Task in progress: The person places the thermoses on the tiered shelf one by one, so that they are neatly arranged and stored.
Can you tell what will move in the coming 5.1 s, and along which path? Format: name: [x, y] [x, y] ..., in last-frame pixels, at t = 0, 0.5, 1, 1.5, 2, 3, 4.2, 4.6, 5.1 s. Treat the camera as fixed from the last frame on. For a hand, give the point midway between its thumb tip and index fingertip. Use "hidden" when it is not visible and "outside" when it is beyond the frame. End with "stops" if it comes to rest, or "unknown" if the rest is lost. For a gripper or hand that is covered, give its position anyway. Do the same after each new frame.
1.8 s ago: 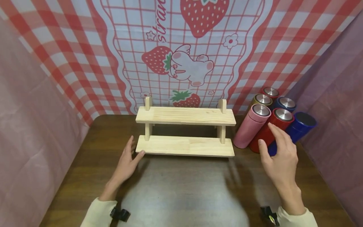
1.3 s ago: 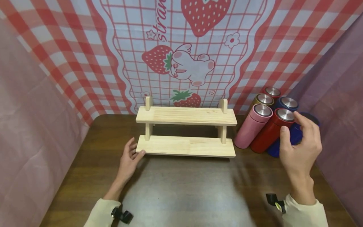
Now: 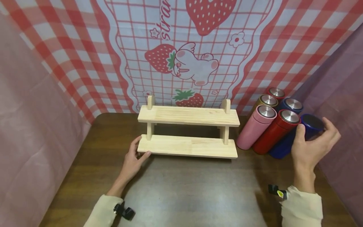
glossy blue thermos with black top: [294, 137] [294, 137] [296, 137] [296, 137] [299, 139] [314, 138] [264, 139] [249, 140] [236, 140]
right hand: [315, 120] [313, 122] [312, 123] [313, 124] [320, 123] [340, 125] [284, 124] [267, 125] [250, 126]

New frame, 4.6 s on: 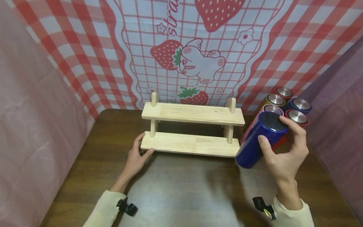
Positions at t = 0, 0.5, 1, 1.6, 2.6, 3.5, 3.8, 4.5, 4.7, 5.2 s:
glossy blue thermos with black top: [259, 141] [246, 141] [231, 134] [215, 126] [200, 108] [182, 101] [180, 95] [171, 87] [169, 87] [168, 85]
right hand: [275, 125] [258, 126] [240, 119] [222, 110] [207, 89] [188, 80] [185, 74] [175, 67] stops

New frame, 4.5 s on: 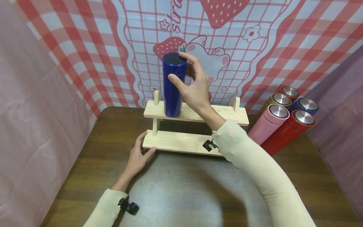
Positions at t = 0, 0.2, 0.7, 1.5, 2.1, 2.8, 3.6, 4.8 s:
right hand: [178, 65] [176, 65] [176, 63] [169, 64] [170, 65] [179, 64] [200, 79] [221, 110]

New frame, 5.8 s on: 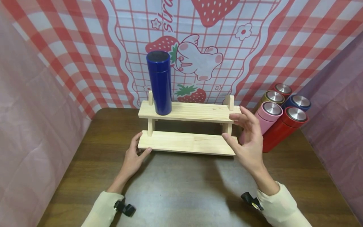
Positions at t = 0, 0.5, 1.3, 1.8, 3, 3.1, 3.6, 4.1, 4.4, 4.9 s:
right hand: [234, 120] [249, 126] [273, 125] [293, 122] [299, 121] [298, 120] [296, 121] stops

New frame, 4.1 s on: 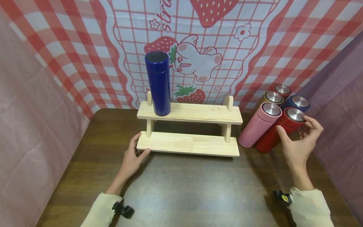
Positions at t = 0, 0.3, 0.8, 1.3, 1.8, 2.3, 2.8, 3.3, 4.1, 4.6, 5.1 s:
red thermos with silver top: [280, 131] [280, 130] [280, 130] [281, 132] [285, 134] [290, 134] [288, 135] [281, 137] [263, 135] [249, 130] [238, 124]
right hand: [294, 120] [294, 120] [294, 120] [297, 121] [302, 123] [308, 126] [309, 127] [300, 127] [279, 124] [264, 116] [251, 109]

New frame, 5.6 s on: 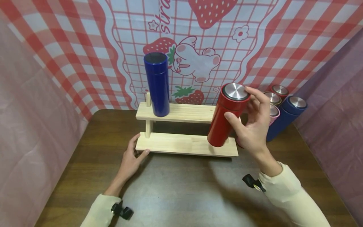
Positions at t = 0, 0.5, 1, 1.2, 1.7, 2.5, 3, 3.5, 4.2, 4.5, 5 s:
red thermos with silver top: [226, 116] [221, 109] [211, 101] [208, 99] [201, 91] [194, 87] [192, 87] stops
right hand: [239, 99] [233, 90] [222, 83] [219, 80] [211, 73] [202, 69] [200, 70] [198, 68] [197, 69] [197, 70] [201, 72]

